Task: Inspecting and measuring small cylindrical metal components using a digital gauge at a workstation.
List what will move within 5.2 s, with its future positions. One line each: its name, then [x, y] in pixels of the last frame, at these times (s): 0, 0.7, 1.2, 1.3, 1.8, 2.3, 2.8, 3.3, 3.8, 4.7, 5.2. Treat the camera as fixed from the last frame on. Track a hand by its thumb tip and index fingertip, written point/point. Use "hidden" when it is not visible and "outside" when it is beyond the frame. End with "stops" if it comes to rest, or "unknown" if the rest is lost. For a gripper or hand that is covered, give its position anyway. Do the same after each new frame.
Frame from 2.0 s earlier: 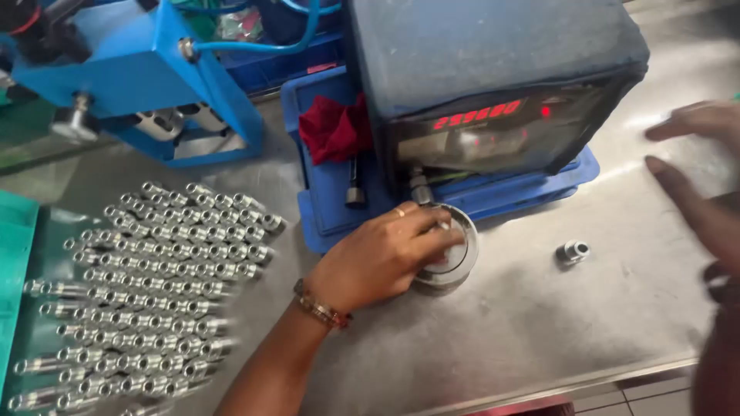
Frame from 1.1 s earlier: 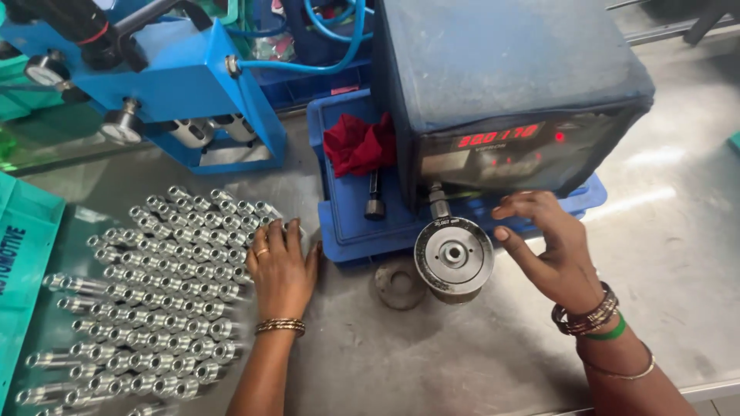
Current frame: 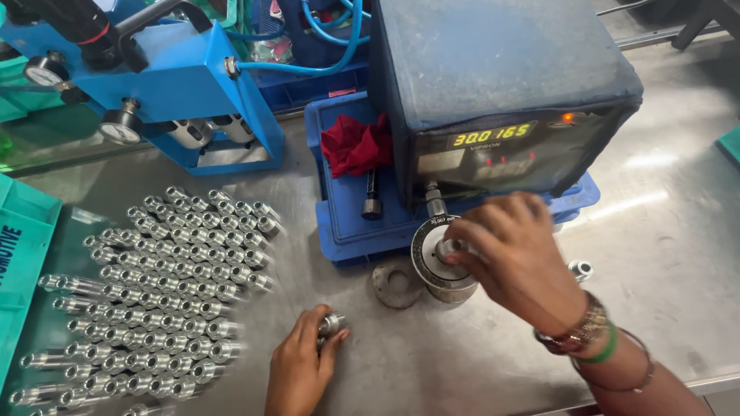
small steel bushing: [449, 248] [543, 293] stops
small steel bushing: [332, 325] [387, 283] [440, 243] [440, 243] [440, 243] [449, 247] [476, 229] [630, 271] [623, 269] [605, 265] [605, 265]
small steel bushing: hidden hidden [329, 252] [314, 267] [303, 281] [304, 268] [417, 248] [426, 249] [435, 250] stops
small steel bushing: hidden hidden [328, 280] [310, 292] [301, 304] [305, 297] [391, 265] [360, 275] [333, 283] [303, 277] [303, 255]
left hand: [343, 333]/[326, 310] [443, 262]/[444, 230] [309, 233]/[326, 229] [295, 253]/[309, 253] [282, 270]/[300, 271] [278, 268]/[296, 259] [432, 256]/[417, 228] [457, 274]/[465, 238] [325, 240]/[338, 237] [305, 270]/[285, 260] [320, 257]/[301, 244]
right hand: [450, 259]/[452, 232] [559, 297]/[567, 277] [520, 226]/[530, 205] [503, 216]/[510, 200] [488, 226]/[494, 213] [446, 263]/[434, 242] [475, 242]/[491, 214] [639, 260]/[655, 261] [560, 205]/[576, 197] [439, 262]/[432, 228] [442, 263]/[445, 251]

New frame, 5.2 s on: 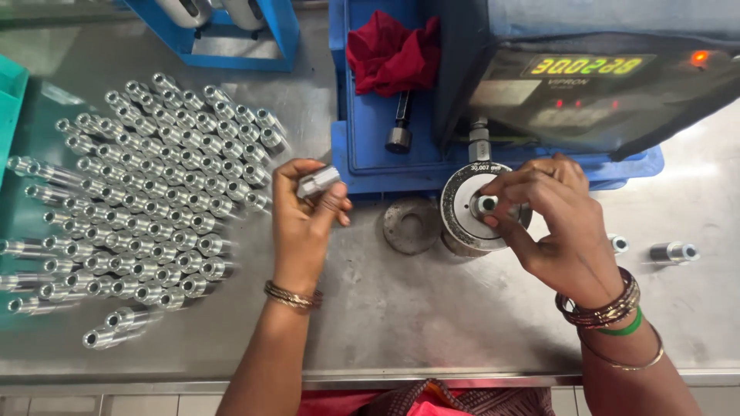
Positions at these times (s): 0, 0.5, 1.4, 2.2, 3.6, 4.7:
small steel bushing: [487, 205] [577, 228] [558, 252] hidden hidden hidden
small steel bushing: [318, 181] [501, 189] [492, 195] [492, 195] [491, 198] [503, 185]
bunch of steel bushings: hidden hidden hidden hidden [279, 250] [314, 256]
left hand: [341, 187]/[319, 168] [489, 229]/[522, 192] [288, 213]/[261, 187] [85, 287]/[81, 279] [293, 241]/[250, 223] [324, 295]/[294, 267]
right hand: [492, 220]/[505, 207] [587, 240]/[616, 240] [543, 189]/[572, 166] [490, 200]/[501, 172] [491, 213]/[483, 188] [491, 200]/[527, 193]

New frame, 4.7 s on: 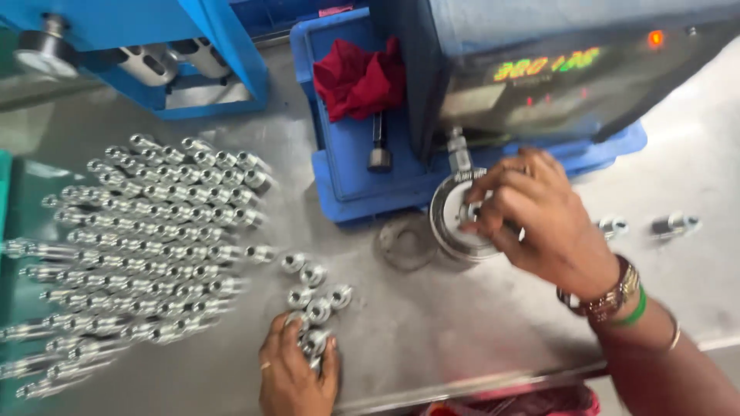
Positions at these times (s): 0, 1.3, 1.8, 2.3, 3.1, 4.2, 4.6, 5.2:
small steel bushing: [475, 213] [540, 283] [540, 283] [540, 283] hidden hidden hidden hidden
small steel bushing: hidden hidden [276, 363] [460, 229] [479, 220] [480, 216] [491, 216] [517, 246]
small steel bushing: hidden hidden hidden hidden [390, 288] [421, 305] [403, 284] hidden
small steel bushing: hidden hidden hidden hidden [385, 323] [417, 337] [404, 323] hidden
left hand: [332, 338]/[297, 318] [314, 364]/[297, 341] [290, 374]/[266, 360] [477, 256]/[497, 217] [360, 269]/[386, 268] [397, 294]/[417, 290] [402, 290]/[394, 258] [481, 245]/[484, 202]
right hand: [467, 228]/[498, 221] [520, 241]/[508, 241] [515, 207]/[538, 190] [518, 199]/[543, 176] [502, 218]/[515, 192] [489, 243]/[481, 215] [484, 239]/[519, 232] [531, 262]/[535, 253]

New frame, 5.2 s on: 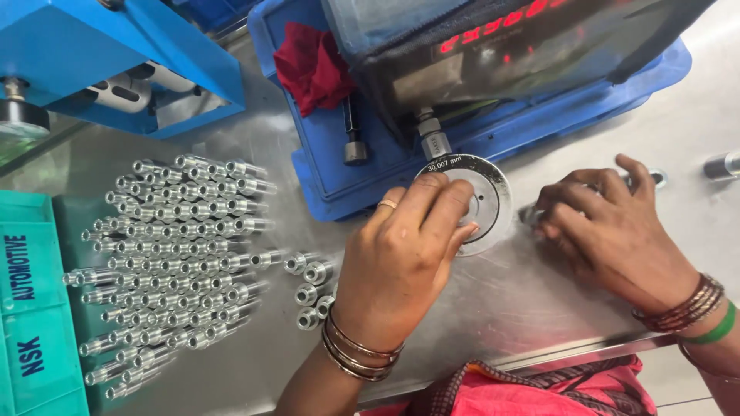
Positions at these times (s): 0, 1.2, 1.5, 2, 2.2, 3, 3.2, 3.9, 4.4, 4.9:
small steel bushing: hidden [463, 200] [465, 200] [466, 195] [461, 197] [549, 215] [541, 257] hidden hidden hidden
small steel bushing: hidden hidden [388, 307] [425, 307] [382, 299] [436, 224] [456, 195] [461, 202] [456, 202] [463, 197]
left hand: [470, 230]/[465, 183] [467, 235]/[475, 200] [348, 255]/[382, 258] [439, 313]/[428, 294] [401, 300]/[403, 280] [469, 231]/[472, 191] [458, 224]/[484, 177] [332, 274]/[311, 251] [340, 274]/[326, 253] [336, 258]/[321, 237]
right hand: [551, 232]/[553, 222] [498, 171]/[509, 138] [499, 182]/[508, 148] [484, 213]/[472, 172] [484, 215]/[464, 183] [560, 232]/[609, 232] [558, 276]/[576, 270] [486, 220]/[483, 184] [477, 224]/[455, 195] [465, 218]/[452, 178]

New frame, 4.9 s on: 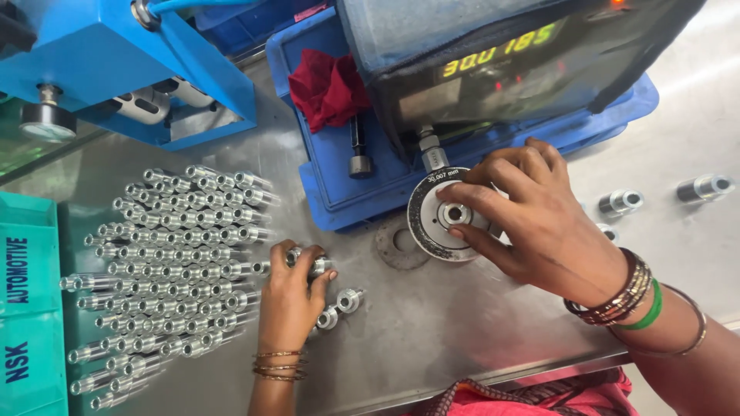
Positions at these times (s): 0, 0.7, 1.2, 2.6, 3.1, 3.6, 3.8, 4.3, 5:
small steel bushing: [523, 231] [523, 231] [534, 208] hidden hidden hidden hidden hidden hidden
small steel bushing: [454, 214] [500, 337] [536, 252] hidden hidden hidden hidden hidden hidden
small steel bushing: [318, 266] [324, 268] [319, 273] [446, 211] [446, 211] [447, 213] [448, 213] [451, 213] [454, 212]
small steel bushing: hidden hidden hidden [374, 241] [378, 277] [381, 273] [380, 273] [381, 280] [388, 279]
left hand: [333, 272]/[320, 252] [337, 280]/[319, 252] [326, 278]/[310, 258] [413, 244]/[388, 193] [383, 288]/[379, 259] [388, 287]/[377, 260] [388, 288]/[377, 260] [389, 294]/[377, 266] [397, 295]/[384, 266]
right hand: [456, 233]/[445, 196] [509, 354]/[491, 323] [539, 270]/[523, 238] [538, 201]/[537, 178] [508, 208]/[510, 182] [466, 241]/[443, 210] [458, 234]/[441, 219] [453, 230]/[450, 204] [451, 228]/[462, 198]

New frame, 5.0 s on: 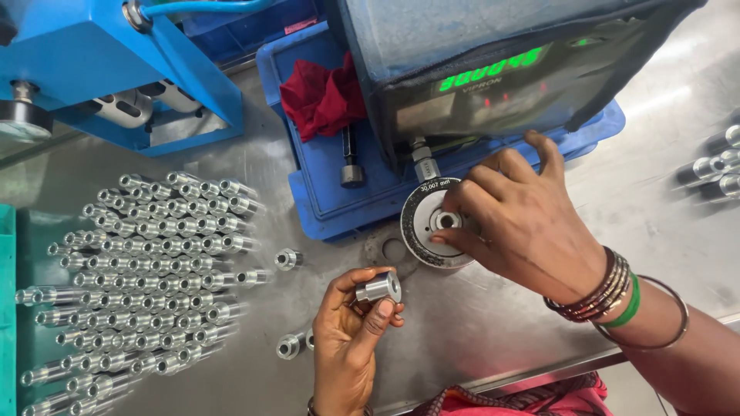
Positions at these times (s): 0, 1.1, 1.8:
small steel bushing: [378, 288] [389, 274] [402, 236]
left hand: [387, 304]/[374, 275] [406, 293]/[375, 261] [421, 247]/[393, 221]

